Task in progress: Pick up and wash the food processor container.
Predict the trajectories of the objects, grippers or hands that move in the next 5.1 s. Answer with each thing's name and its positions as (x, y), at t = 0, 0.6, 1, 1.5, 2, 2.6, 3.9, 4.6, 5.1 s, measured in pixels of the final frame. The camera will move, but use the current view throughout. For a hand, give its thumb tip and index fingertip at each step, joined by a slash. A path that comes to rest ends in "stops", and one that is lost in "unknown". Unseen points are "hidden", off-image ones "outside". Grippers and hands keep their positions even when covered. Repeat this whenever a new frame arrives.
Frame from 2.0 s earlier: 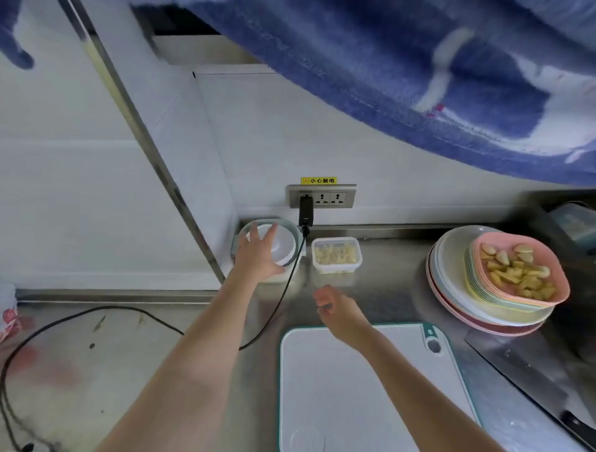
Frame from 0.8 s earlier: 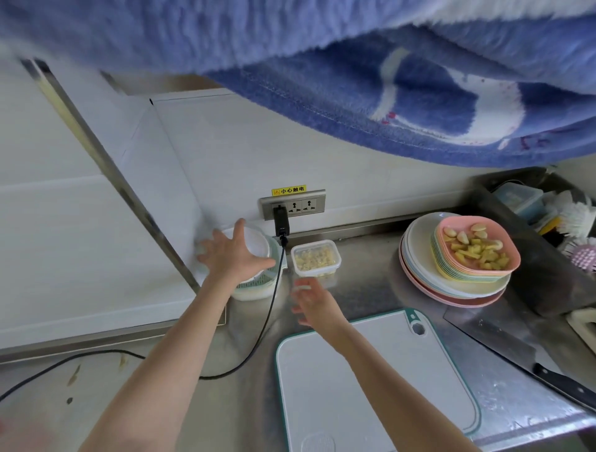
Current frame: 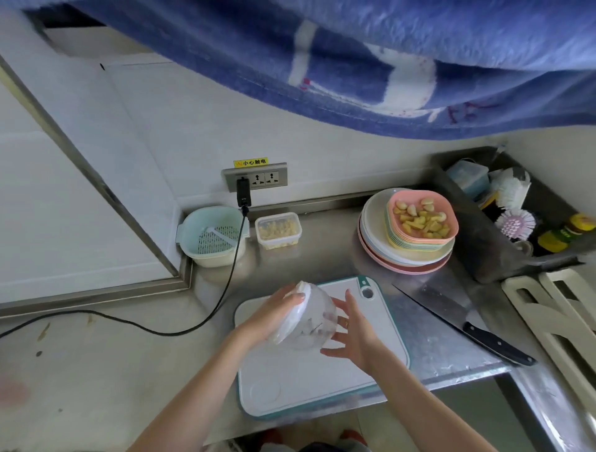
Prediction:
white round food processor lid: (291, 312) (285, 313) (258, 313) (272, 316) (259, 319) (259, 319) (259, 319) (259, 319) (262, 326)
clear plastic food processor bowl: (313, 318) (334, 319) (328, 306) (328, 306) (332, 308) (331, 300) (324, 280) (331, 269) (338, 283)
chopper blade with white shaft: (319, 323) (339, 331) (335, 315) (327, 313) (336, 286) (368, 293) hidden hidden hidden
left hand: (307, 294)/(300, 285) (274, 285)/(291, 296) (247, 294)/(265, 297) (290, 334)/(273, 288) (311, 293)/(299, 291) (303, 298)/(306, 295) (310, 287)/(307, 270) (322, 288)/(320, 267) (264, 305)/(262, 281)
right hand: (342, 292)/(325, 300) (356, 297)/(360, 307) (339, 312)/(324, 303) (333, 302)/(329, 303) (352, 279)/(349, 284) (378, 302)/(376, 301) (346, 280)/(348, 267) (352, 290)/(345, 276) (359, 308)/(348, 293)

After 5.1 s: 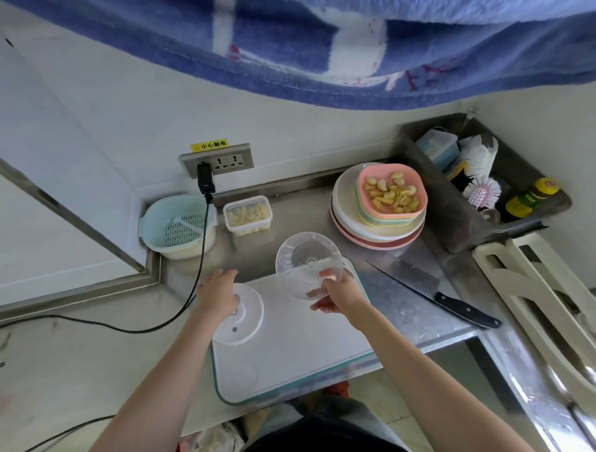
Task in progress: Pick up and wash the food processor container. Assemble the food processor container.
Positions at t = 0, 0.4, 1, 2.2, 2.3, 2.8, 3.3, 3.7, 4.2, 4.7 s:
white round food processor lid: (237, 314) (245, 320) (387, 289) outside outside outside (467, 329) (257, 317) (244, 308) (237, 307)
clear plastic food processor bowl: (309, 266) (301, 273) (439, 264) outside outside outside (517, 286) (308, 314) (291, 319) (290, 312)
left hand: (236, 294)/(233, 270) (247, 297)/(234, 296) (386, 256)/(392, 256) outside outside outside (465, 272)/(465, 284) (255, 291)/(249, 289) (238, 288)/(238, 281) (227, 296)/(235, 274)
right hand: (330, 289)/(320, 275) (317, 300)/(310, 284) (430, 293)/(431, 280) outside outside outside (549, 300)/(534, 307) (330, 312)/(326, 309) (310, 302)/(305, 294) (314, 292)/(302, 277)

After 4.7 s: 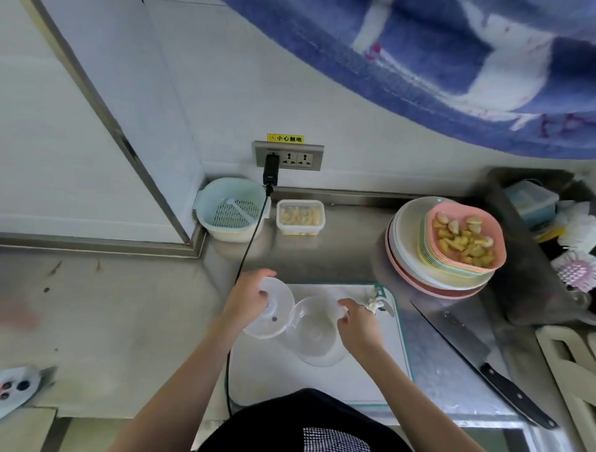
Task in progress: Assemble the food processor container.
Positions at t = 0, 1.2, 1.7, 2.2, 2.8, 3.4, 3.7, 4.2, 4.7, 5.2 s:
white round food processor lid: (267, 308) (256, 296) (256, 296) (256, 296) (256, 296) (262, 297) (262, 300) (302, 282) (308, 319) (302, 322)
clear plastic food processor bowl: (318, 330) (308, 325) (308, 327) (307, 325) (308, 325) (309, 330) (309, 330) (309, 330) (309, 330) (299, 332)
chopper blade with white shaft: (377, 305) (371, 308) (308, 321) (303, 328) (304, 327) (305, 327) (303, 324) (304, 332) hidden hidden
left hand: (259, 293)/(272, 272) (288, 286)/(281, 289) (287, 307)/(280, 314) (286, 305)/(279, 315) (287, 305)/(279, 315) (275, 313)/(264, 271) (272, 333)/(278, 265) (320, 301)/(296, 240) (280, 301)/(290, 300) (277, 308)/(290, 305)
right hand: (349, 318)/(339, 298) (372, 306)/(373, 301) (322, 321)/(315, 314) (315, 324)/(308, 316) (318, 324)/(310, 317) (310, 299)/(305, 300) (314, 305)/(303, 304) (315, 255)/(288, 266) (299, 349)/(302, 286) (290, 361)/(290, 296)

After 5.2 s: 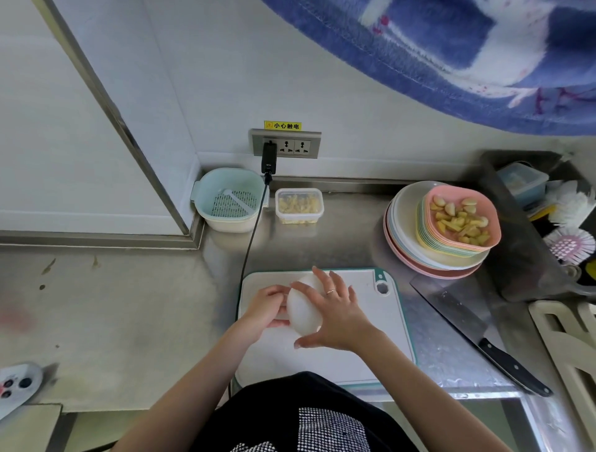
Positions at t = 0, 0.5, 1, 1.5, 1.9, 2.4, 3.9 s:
white round food processor lid: (309, 305) (309, 304) (313, 290) (311, 271) (309, 289) (318, 276) (158, 274)
clear plastic food processor bowl: (304, 317) (303, 317) (306, 302) (295, 281) (295, 297) (301, 283) (167, 290)
left hand: (281, 295)/(294, 291) (280, 296)/(294, 293) (292, 294)/(302, 284) (294, 249)/(329, 263) (320, 263)/(343, 288) (308, 252)/(333, 265) (146, 274)/(144, 277)
right hand: (298, 344)/(294, 282) (294, 341)/(293, 280) (302, 320)/(303, 264) (299, 311)/(299, 240) (308, 333)/(284, 271) (298, 313)/(304, 248) (185, 305)/(176, 257)

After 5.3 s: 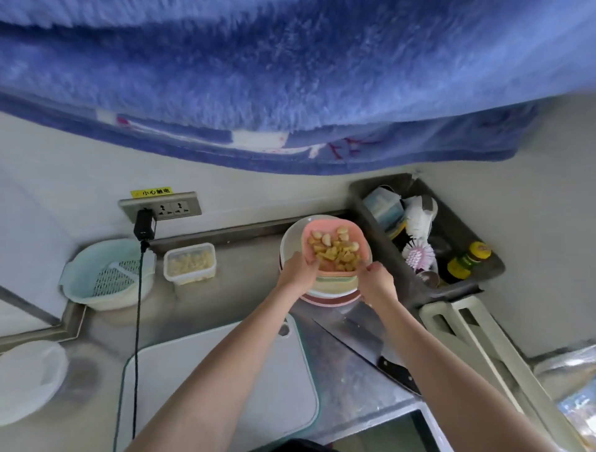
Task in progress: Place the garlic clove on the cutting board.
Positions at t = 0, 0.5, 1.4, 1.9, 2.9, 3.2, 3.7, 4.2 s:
pink dish of garlic and ginger: (336, 248) (331, 241) (197, 370) (192, 369) (184, 369) (183, 369) (175, 369) (167, 370)
left hand: (317, 257)/(312, 271) (312, 253)/(310, 257) (156, 360)/(167, 361) (151, 360)/(162, 363) (144, 359)/(153, 364) (142, 358)/(152, 365) (131, 359)/(145, 365) (110, 359)/(142, 362)
right hand: (360, 257)/(364, 269) (362, 257)/(374, 270) (218, 365)/(203, 343) (200, 369)/(193, 351) (174, 356)/(180, 342) (171, 371)/(184, 347) (203, 341)/(219, 340) (190, 350)/(192, 338)

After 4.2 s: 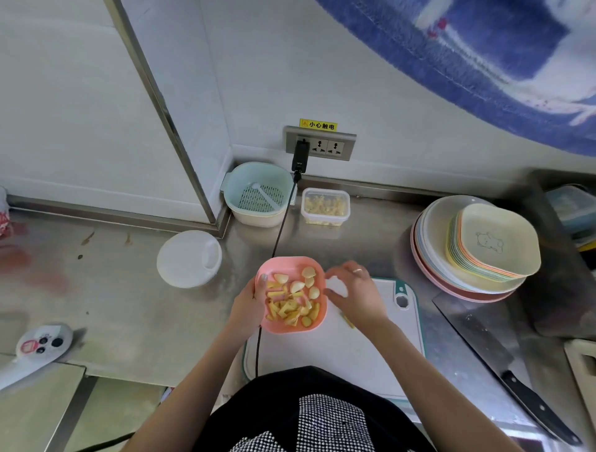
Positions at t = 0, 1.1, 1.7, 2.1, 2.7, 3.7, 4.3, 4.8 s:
pink dish of garlic and ginger: (291, 294) (288, 296) (294, 303) (277, 288) (289, 291) (286, 295) (296, 297) (285, 288)
left hand: (265, 269)/(275, 280) (250, 268)/(263, 284) (262, 268)/(270, 295) (240, 262)/(251, 281) (252, 264)/(263, 276) (251, 265)/(263, 284) (261, 264)/(273, 283) (248, 260)/(260, 279)
right hand: (323, 287)/(326, 277) (333, 304)/(336, 304) (298, 285)/(292, 273) (334, 310)/(334, 295) (291, 292)/(288, 285) (342, 311)/(342, 305) (279, 286)/(279, 279) (335, 293)/(335, 291)

